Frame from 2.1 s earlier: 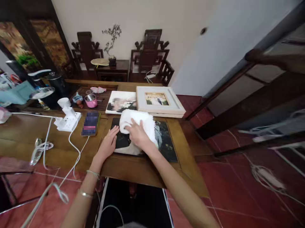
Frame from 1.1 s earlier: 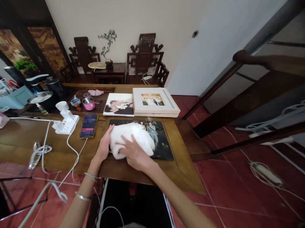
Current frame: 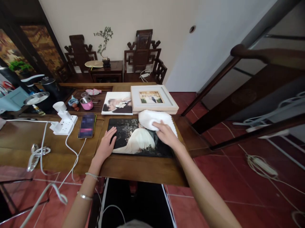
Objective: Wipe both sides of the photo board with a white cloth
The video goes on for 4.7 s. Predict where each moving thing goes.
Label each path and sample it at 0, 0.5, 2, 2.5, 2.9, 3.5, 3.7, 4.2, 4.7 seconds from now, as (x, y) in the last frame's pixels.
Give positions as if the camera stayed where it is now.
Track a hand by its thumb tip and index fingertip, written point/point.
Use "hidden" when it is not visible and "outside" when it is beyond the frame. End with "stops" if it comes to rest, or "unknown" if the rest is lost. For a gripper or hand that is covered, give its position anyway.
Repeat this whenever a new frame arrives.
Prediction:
white fluffy cloth: (157, 123) (155, 150) (156, 125) (152, 144) (145, 123) (141, 129) (138, 122) (141, 154) (133, 123)
right hand: (158, 133)/(147, 129) (170, 172)/(154, 173) (162, 138)/(151, 136) (163, 163)/(147, 160) (145, 133)/(134, 130) (142, 140)/(130, 136) (137, 129)/(126, 126) (148, 173)/(129, 170) (131, 131)/(121, 127)

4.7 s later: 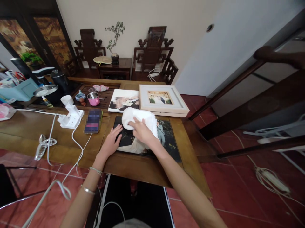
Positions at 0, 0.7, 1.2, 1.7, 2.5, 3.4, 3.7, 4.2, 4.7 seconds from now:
white fluffy cloth: (140, 122) (154, 131) (141, 148) (135, 124) (165, 155) (160, 155) (169, 132) (149, 153) (153, 126)
right hand: (137, 130)/(127, 125) (151, 141)/(140, 135) (149, 170)/(133, 171) (132, 129)/(122, 127) (174, 180)/(158, 176) (169, 179)/(152, 177) (171, 146)/(159, 142) (156, 175)/(140, 173) (149, 135)/(138, 130)

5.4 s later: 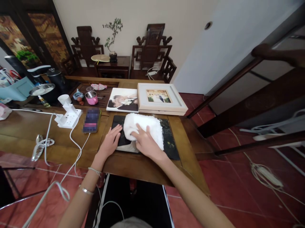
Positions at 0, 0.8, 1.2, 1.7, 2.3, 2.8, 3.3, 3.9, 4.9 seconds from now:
white fluffy cloth: (143, 130) (144, 126) (144, 122) (165, 153) (163, 128) (161, 141) (147, 137) (145, 124) (152, 134)
left hand: (120, 133)/(124, 127) (121, 135)/(124, 128) (120, 135)/(124, 129) (121, 135)/(125, 129) (121, 135)/(125, 129) (121, 136)/(125, 129) (120, 135)/(124, 129) (121, 135)/(124, 129) (115, 129)/(113, 121)
right hand: (141, 141)/(129, 135) (142, 137)/(131, 131) (145, 132)/(134, 129) (177, 176)/(160, 174) (162, 139)/(150, 134) (166, 158)/(152, 154) (143, 152)/(131, 147) (142, 133)/(132, 128) (147, 148)/(136, 142)

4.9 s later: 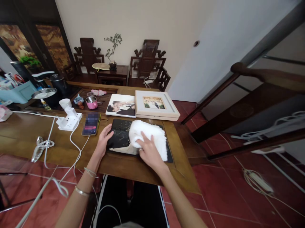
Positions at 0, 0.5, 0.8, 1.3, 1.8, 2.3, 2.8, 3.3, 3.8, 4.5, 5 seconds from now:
white fluffy cloth: (148, 137) (129, 142) (153, 131) (194, 155) (178, 150) (168, 147) (166, 145) (163, 143) (161, 138) (159, 131) (163, 146)
dark wedding photo board with white back and stand: (139, 139) (139, 139) (136, 130) (162, 129) (144, 141) (140, 141) stops
left hand: (114, 132)/(113, 124) (92, 131)/(103, 125) (114, 143)/(120, 138) (127, 144)/(126, 142) (116, 136)/(115, 138) (116, 134)/(114, 136) (119, 139)/(111, 134) (120, 139)/(121, 131) stops
right hand: (144, 150)/(134, 144) (115, 155)/(114, 157) (145, 154)/(147, 161) (185, 136)/(200, 130) unknown

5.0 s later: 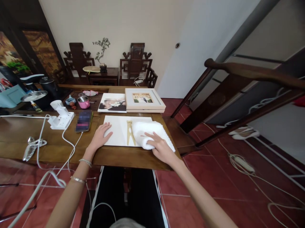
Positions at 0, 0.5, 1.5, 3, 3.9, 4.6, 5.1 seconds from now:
white fluffy cloth: (152, 134) (148, 126) (153, 139) (150, 132) (143, 143) (134, 134) (128, 121)
right hand: (157, 148)/(145, 147) (151, 137)/(141, 135) (160, 155)/(148, 154) (156, 144)/(147, 144) (144, 154)/(134, 154) (132, 147)/(122, 145) (124, 131)/(117, 127)

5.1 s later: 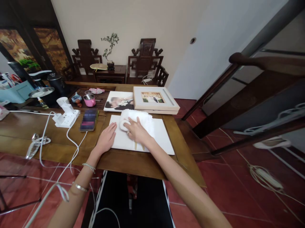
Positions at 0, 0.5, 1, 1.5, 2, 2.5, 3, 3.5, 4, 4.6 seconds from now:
white fluffy cloth: (136, 122) (138, 145) (130, 133) (139, 124) (142, 119) (165, 147) (157, 122) (166, 149) (159, 125) (159, 126)
left hand: (116, 132)/(119, 125) (114, 132)/(118, 125) (110, 126)/(112, 118) (117, 133)/(119, 126) stops
right hand: (131, 132)/(123, 128) (137, 161)/(126, 158) (124, 148)/(115, 146) (134, 131)/(128, 131) (135, 119)/(134, 122) (171, 164)/(162, 166) (152, 129)/(150, 130) (176, 167)/(166, 170) (169, 139)/(150, 136) (168, 139)/(151, 136)

